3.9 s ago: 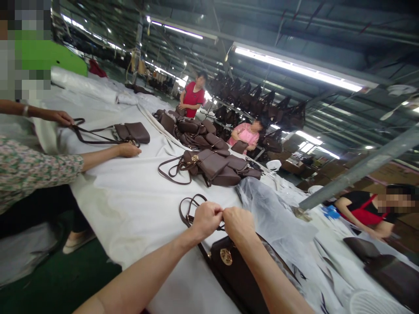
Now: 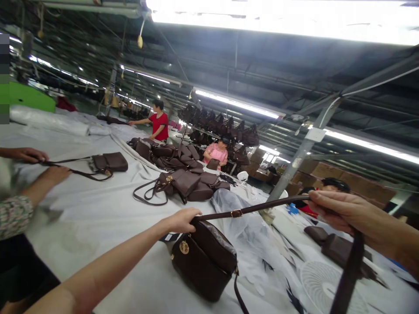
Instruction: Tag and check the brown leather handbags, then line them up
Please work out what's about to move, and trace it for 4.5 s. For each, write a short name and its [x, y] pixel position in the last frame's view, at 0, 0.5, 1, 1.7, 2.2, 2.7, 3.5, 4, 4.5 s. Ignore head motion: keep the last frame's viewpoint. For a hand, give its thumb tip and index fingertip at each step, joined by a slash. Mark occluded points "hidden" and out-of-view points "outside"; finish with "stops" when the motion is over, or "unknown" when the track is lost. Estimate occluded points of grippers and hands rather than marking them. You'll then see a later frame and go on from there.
brown leather handbag with gold emblem: [204, 259] [200, 261] [198, 252] [196, 250] [196, 253] [195, 254] [194, 254] [197, 256] [202, 257]
left hand: [196, 231]/[205, 220] [210, 179]/[204, 189] [201, 174]/[205, 181] [217, 182]/[216, 195] [213, 181]/[206, 186] [211, 176]/[216, 181] [196, 178]/[192, 187] [218, 226]/[219, 223] [221, 233]/[218, 229]

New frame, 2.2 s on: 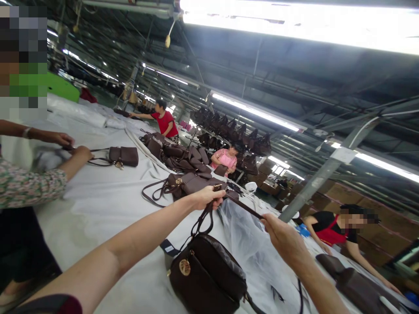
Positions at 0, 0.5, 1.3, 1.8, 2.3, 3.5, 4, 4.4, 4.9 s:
brown leather handbag with gold emblem: [208, 275] [206, 274] [204, 274] [208, 278] [214, 279] [217, 286] [212, 275] stops
left hand: [231, 194]/[223, 197] [227, 187]/[232, 193] [210, 186]/[205, 195] [234, 247]/[235, 243] [237, 256]/[234, 249] [221, 207]/[218, 213] [225, 211]/[221, 216] [234, 236]/[235, 238] [232, 225]/[230, 234]
right hand: [260, 221]/[258, 225] [215, 214]/[213, 210] [244, 240]/[238, 240] [238, 231]/[243, 222] [240, 249]/[237, 238] [281, 249]/[280, 239] [270, 263]/[267, 252] [231, 213]/[233, 222] [233, 223]/[232, 220]

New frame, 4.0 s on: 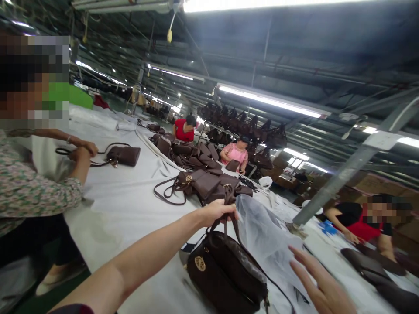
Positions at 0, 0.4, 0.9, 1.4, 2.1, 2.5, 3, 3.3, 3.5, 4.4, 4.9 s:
brown leather handbag with gold emblem: [227, 273] [227, 275] [226, 275] [224, 276] [235, 278] [228, 269] [228, 266] [237, 266] [241, 261] [237, 270] [230, 284]
left hand: [238, 207]/[234, 212] [250, 234]/[250, 236] [247, 222]/[245, 231] [248, 238]/[247, 238] [230, 188]/[226, 198] [237, 205]/[233, 215] [246, 226]/[234, 233] [247, 237]/[232, 236] [243, 237]/[227, 239] [242, 227]/[228, 235] [244, 234]/[230, 236]
right hand: [292, 263]/[288, 251] [245, 209]/[248, 219] [247, 220]/[246, 216] [257, 204]/[260, 203] [232, 228]/[230, 220] [260, 232]/[263, 239] [289, 244]/[287, 248] outside outside outside outside

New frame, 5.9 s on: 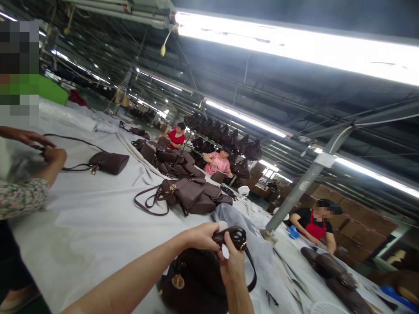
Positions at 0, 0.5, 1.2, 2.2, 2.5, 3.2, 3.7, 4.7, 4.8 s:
brown leather handbag with gold emblem: [198, 283] [199, 286] [205, 287] [205, 287] [205, 288] [205, 285] [209, 287] [213, 284] [212, 284]
translucent white wrapping strip: [225, 249] [225, 250] [229, 250] [227, 244] [228, 242] [230, 239] [233, 228] [227, 238] [229, 238]
left hand: [217, 253]/[225, 242] [220, 232]/[218, 240] [222, 237]/[221, 245] [222, 243]/[225, 246] [222, 248]/[224, 246] [224, 241]/[225, 244] [222, 249]/[240, 243] [222, 269]/[225, 266] [220, 287]/[225, 274]
right hand: [226, 232]/[225, 231] [225, 240]/[232, 241] [236, 246]/[235, 238] [227, 244]/[235, 238] [225, 242]/[231, 235] [237, 226]/[235, 230] [238, 210]/[233, 211] [225, 253]/[228, 257] [223, 256]/[225, 260]

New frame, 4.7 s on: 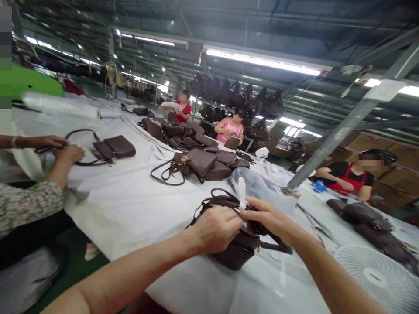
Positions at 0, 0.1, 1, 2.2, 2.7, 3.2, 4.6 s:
translucent white wrapping strip: [242, 197] [244, 197] [240, 216] hidden hidden hidden hidden
left hand: [237, 225]/[241, 222] [238, 238]/[242, 228] [233, 255]/[234, 239] unknown
right hand: [239, 211]/[244, 214] [238, 214]/[241, 217] [243, 232]/[237, 229] [245, 231]/[226, 231] unknown

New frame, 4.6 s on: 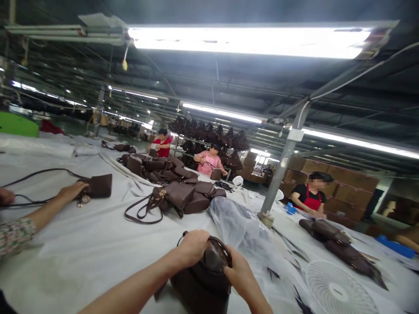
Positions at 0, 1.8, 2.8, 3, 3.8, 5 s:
brown leather handbag with gold emblem: [202, 277] [197, 291] outside outside outside outside
left hand: [207, 244]/[206, 246] [224, 305]/[218, 307] [200, 260]/[202, 266] [205, 270]/[205, 274] outside/[209, 300] outside

